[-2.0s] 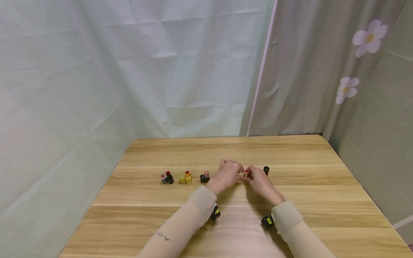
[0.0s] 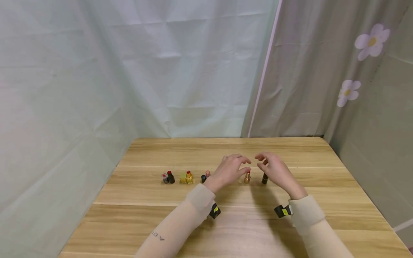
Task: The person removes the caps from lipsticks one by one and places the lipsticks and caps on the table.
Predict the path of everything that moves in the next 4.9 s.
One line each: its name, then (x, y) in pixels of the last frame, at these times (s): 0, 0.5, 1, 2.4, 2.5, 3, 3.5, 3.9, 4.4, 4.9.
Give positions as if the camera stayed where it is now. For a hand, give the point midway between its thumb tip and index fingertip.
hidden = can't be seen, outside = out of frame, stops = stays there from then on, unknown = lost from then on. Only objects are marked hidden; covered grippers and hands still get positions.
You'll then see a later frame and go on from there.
black lipstick cap: (265, 176) (265, 176) (265, 176) (268, 169) (267, 169) (261, 165) (257, 163) stops
black lipstick with copper tube: (264, 181) (264, 181) (264, 181) (271, 175) (271, 174) (269, 170) stops
left hand: (244, 167) (248, 165) (254, 164) (264, 170) (264, 170) (259, 166) (256, 164) stops
right hand: (250, 161) (260, 158) (264, 168) (258, 181) (258, 179) (256, 171) stops

